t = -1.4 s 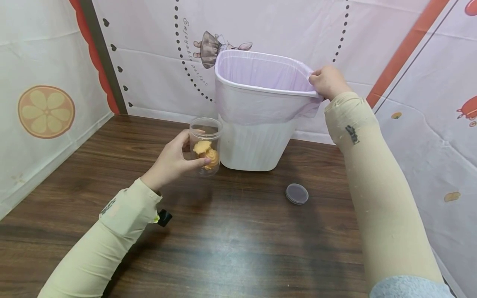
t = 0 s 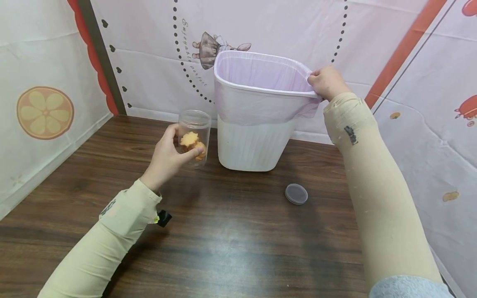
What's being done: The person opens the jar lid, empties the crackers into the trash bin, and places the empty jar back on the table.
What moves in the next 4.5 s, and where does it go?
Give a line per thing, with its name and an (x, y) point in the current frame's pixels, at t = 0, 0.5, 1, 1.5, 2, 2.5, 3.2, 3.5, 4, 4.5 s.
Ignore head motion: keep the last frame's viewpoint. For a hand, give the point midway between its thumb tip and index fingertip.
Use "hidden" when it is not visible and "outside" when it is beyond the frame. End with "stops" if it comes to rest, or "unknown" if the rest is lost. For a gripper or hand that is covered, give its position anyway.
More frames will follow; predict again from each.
clear plastic jar: (194, 137) (190, 134) (190, 128) (189, 122) (189, 118) (191, 102) (197, 73) (196, 71) (198, 66) (202, 54)
bunch of yellow crackers: (193, 145) (190, 142) (190, 136) (190, 130) (190, 124) (191, 108) (193, 83) (192, 82) (192, 75) (194, 64)
left hand: (191, 139) (188, 135) (189, 126) (188, 118) (187, 113) (190, 96) (193, 72) (193, 71) (193, 66) (195, 57)

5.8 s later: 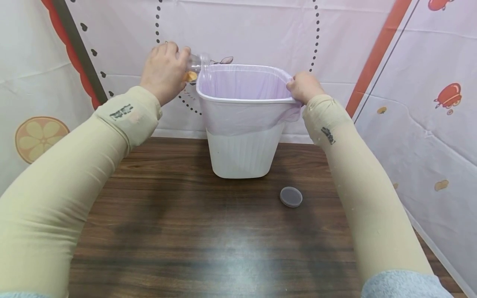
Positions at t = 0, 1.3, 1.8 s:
bunch of yellow crackers: (191, 77) (215, 84) hidden
left hand: (182, 63) (192, 58) unknown

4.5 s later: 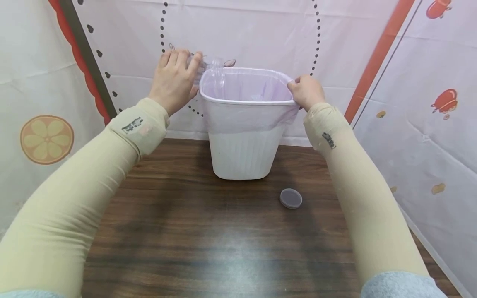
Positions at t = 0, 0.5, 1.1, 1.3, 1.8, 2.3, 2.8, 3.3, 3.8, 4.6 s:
clear plastic jar: (203, 74) (201, 71) (196, 71) (193, 71) (189, 76) (188, 78) (186, 87) (183, 102) (188, 123) (198, 141)
left hand: (195, 69) (193, 69) (188, 72) (186, 73) (182, 77) (180, 81) (179, 87) (179, 104) (184, 122) (194, 141)
right hand: (291, 80) (291, 78) (298, 76) (301, 79) (306, 95) (303, 103) (302, 109) (301, 118) (299, 124) (297, 126)

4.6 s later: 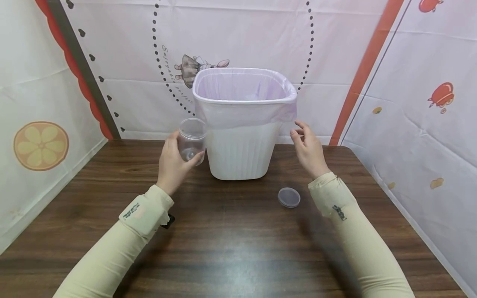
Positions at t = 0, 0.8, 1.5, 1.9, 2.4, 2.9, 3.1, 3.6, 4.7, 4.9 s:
clear plastic jar: (192, 142) (201, 155) (211, 166) (214, 168) (218, 174) (226, 186) (228, 188) (230, 189) (232, 194) (233, 194)
left hand: (189, 142) (198, 156) (207, 167) (210, 169) (215, 175) (224, 186) (225, 188) (227, 190) (229, 194) (229, 194)
right hand: (292, 125) (291, 126) (290, 133) (289, 136) (290, 140) (290, 144) (288, 147) (280, 160) (272, 170) (272, 170)

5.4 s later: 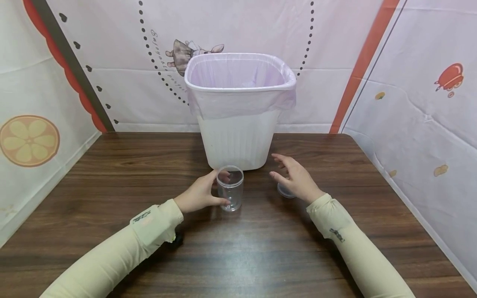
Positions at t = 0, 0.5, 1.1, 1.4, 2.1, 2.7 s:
left hand: (227, 188) (225, 187) (209, 195) (207, 200) unknown
right hand: (269, 165) (266, 171) (263, 176) (260, 182) (255, 192) unknown

